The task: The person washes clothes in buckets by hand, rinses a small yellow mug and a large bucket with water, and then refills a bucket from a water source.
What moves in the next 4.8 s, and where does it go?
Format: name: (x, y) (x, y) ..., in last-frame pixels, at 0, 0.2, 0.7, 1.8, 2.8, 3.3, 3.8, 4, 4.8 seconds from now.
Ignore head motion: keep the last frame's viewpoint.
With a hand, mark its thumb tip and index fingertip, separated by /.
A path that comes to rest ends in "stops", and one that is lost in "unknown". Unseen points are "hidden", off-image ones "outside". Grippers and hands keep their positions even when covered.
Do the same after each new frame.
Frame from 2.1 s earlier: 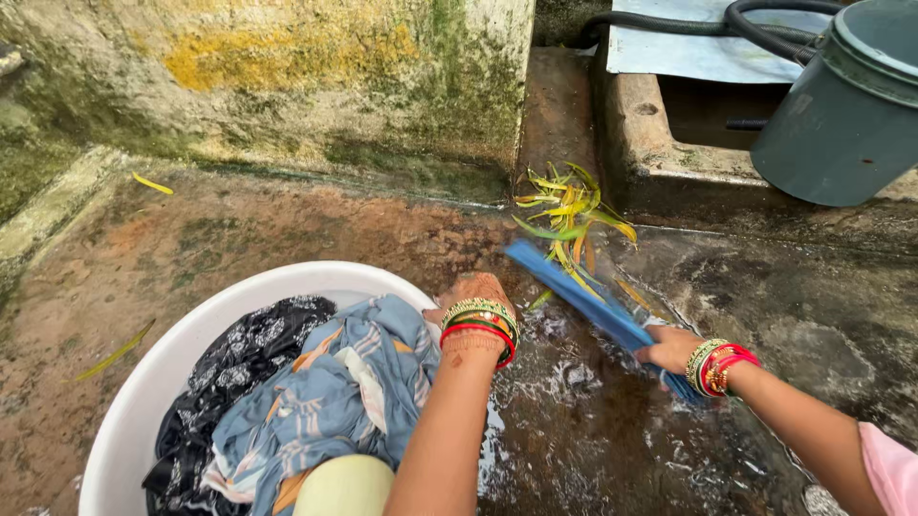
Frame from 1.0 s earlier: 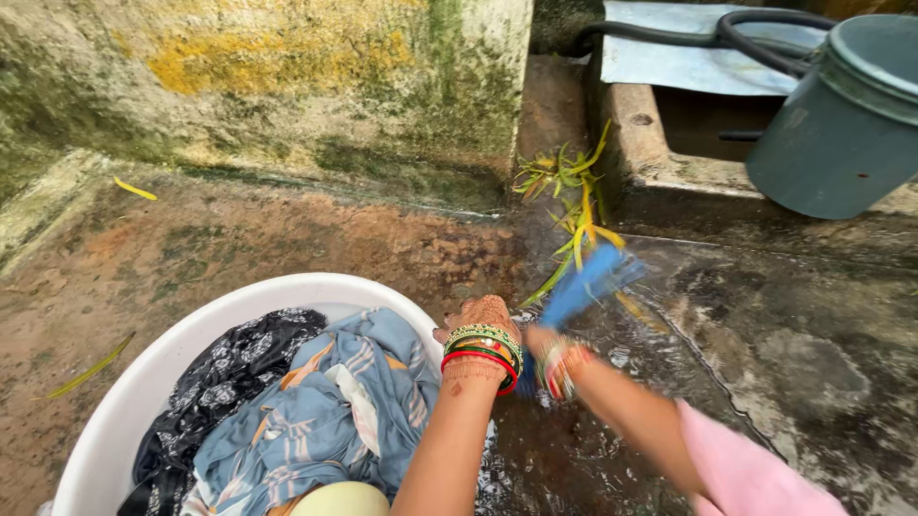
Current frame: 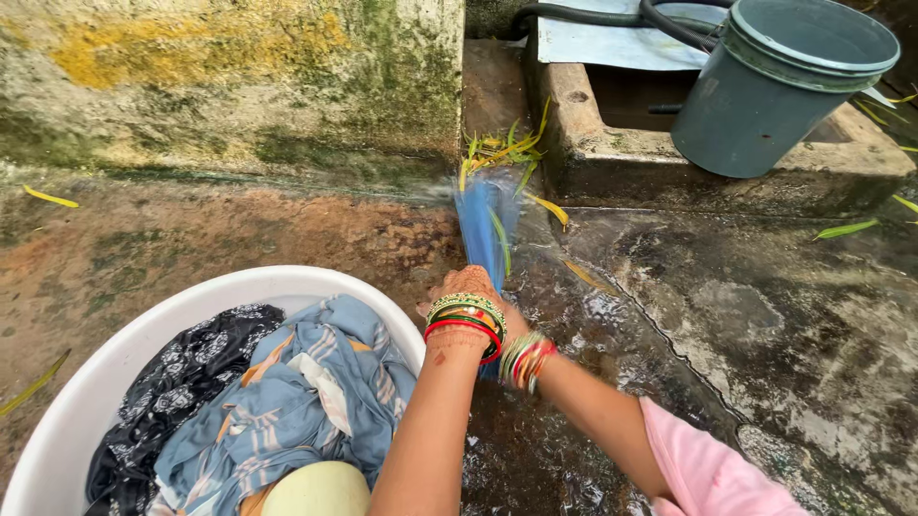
blue stick broom: (485, 265) (520, 314) (561, 282) (589, 293) (243, 342) (269, 345) (262, 355) (267, 354) (265, 362)
pale yellow plastic mug: (318, 492) (318, 492) (318, 492) (318, 492) (318, 492) (318, 492) (318, 492) (318, 492) outside
left hand: (495, 302)/(478, 286) (482, 298)/(466, 288) (500, 316)/(483, 299) (594, 329)/(556, 292) (398, 322)/(345, 311) (394, 336)/(353, 317) (387, 327)/(339, 312) (387, 321)/(340, 307) (387, 320)/(345, 303)
right hand: (480, 291)/(463, 291) (473, 334)/(483, 337) (575, 338)/(590, 325) (632, 357)/(644, 343) (401, 369)/(392, 340) (364, 459)/(347, 402) outside/(300, 477) outside/(324, 480) outside/(298, 501)

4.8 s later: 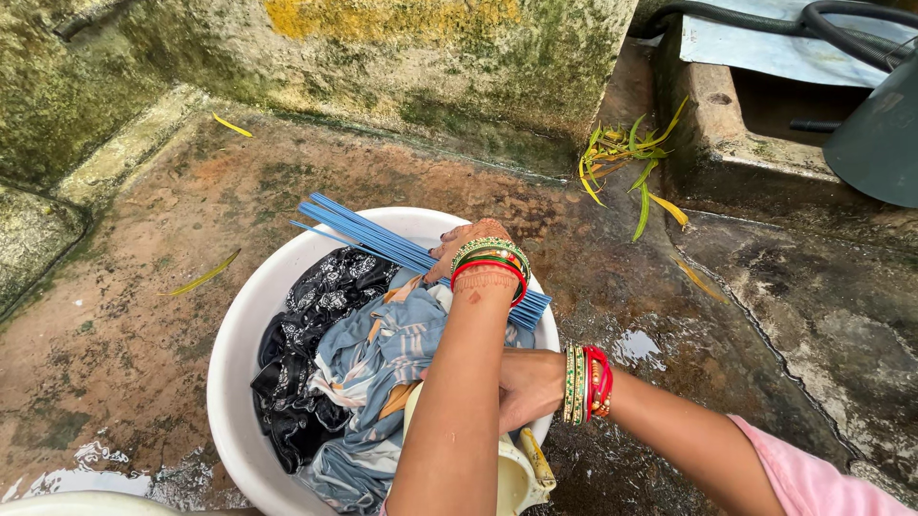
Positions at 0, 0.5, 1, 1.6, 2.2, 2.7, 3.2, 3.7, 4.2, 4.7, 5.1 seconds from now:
blue stick broom: (416, 259) (414, 255) (414, 249) (419, 279) (419, 279) (419, 279) hidden hidden hidden hidden hidden
pale yellow plastic mug: (495, 456) (493, 453) (496, 435) (533, 329) (671, 240) (820, 238) (895, 206) (848, 203) (821, 134) (826, 188) (874, 235)
grey plastic bucket: (879, 136) (879, 136) (879, 136) (879, 136) (879, 136) (879, 136) (879, 136) outside outside outside outside
left hand: (506, 255)/(466, 236) (481, 259)/(445, 255) (483, 266)/(442, 241) (529, 238)/(507, 234) (606, 216)/(590, 203) (747, 197)/(736, 187) (809, 184)/(797, 182) (761, 189)/(753, 188) (720, 144)/(711, 144) (784, 238)/(781, 248) (831, 282)/(792, 289)
right hand: (476, 442)/(428, 380) (477, 430)/(448, 392) (479, 388)/(455, 368) (532, 261)/(531, 253) (689, 314)/(684, 231) (854, 291)/(867, 231) outside outside outside outside outside

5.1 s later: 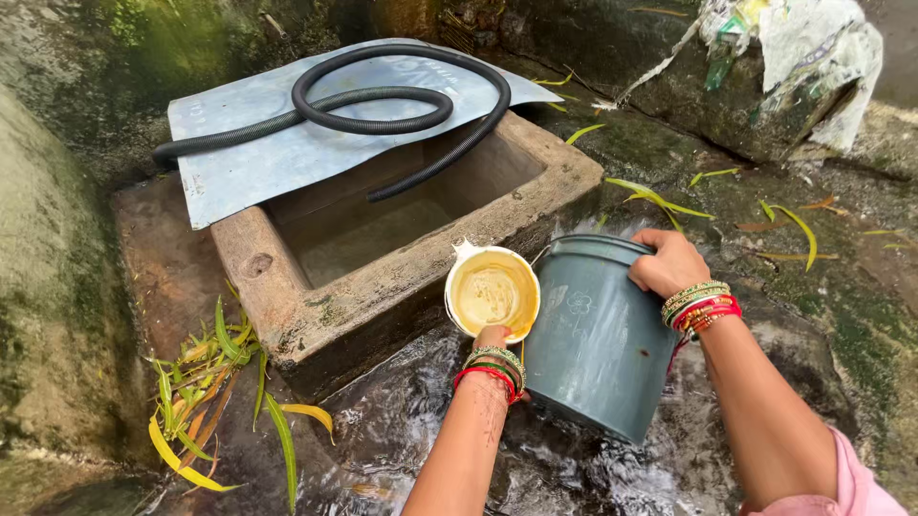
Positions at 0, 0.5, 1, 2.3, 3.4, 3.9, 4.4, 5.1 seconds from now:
pale yellow plastic mug: (492, 292) (478, 292) (539, 284) (339, 390) (235, 375) (227, 367) (213, 365) outside
grey plastic bucket: (602, 337) (596, 310) (688, 365) (398, 491) (327, 491) (315, 497) (204, 507) outside
left hand: (508, 328)/(497, 339) (503, 312)/(512, 305) (561, 315)/(584, 325) (330, 422)/(341, 423) (247, 410)/(256, 416) (242, 401)/(249, 412) (178, 370)/(172, 373) (201, 374)/(163, 369)
right hand: (643, 280)/(629, 256) (636, 285)/(626, 252) (720, 289)/(697, 267) (416, 403)/(376, 418) (375, 367)/(332, 377) (371, 371)/(329, 379) (311, 431)/(269, 426) (319, 458)/(277, 467)

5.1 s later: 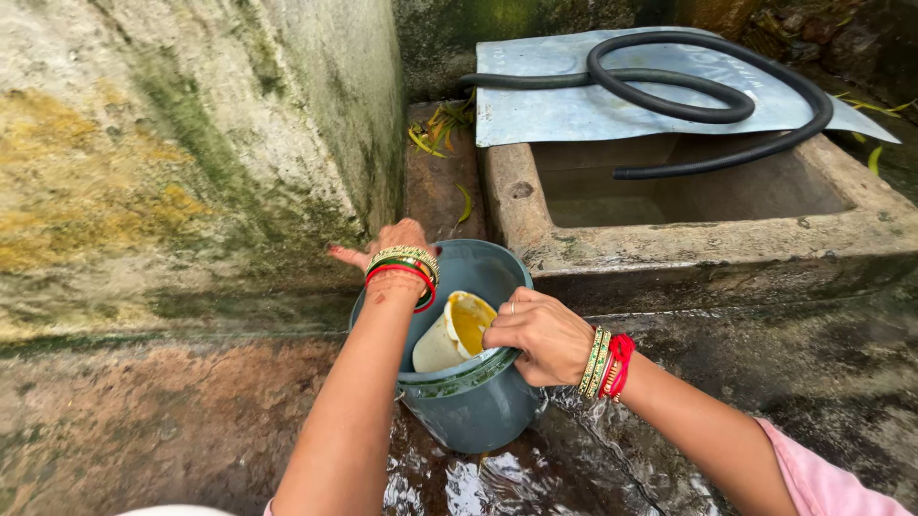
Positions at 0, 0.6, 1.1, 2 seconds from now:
grey plastic bucket: (452, 351) (322, 334) stops
left hand: (443, 255)/(415, 241) (382, 266)/(378, 260) (392, 276)/(388, 272) (533, 293)/(533, 263)
right hand: (527, 360)/(499, 350) (417, 365)/(388, 358) (513, 283)/(504, 261) (642, 272)/(657, 227)

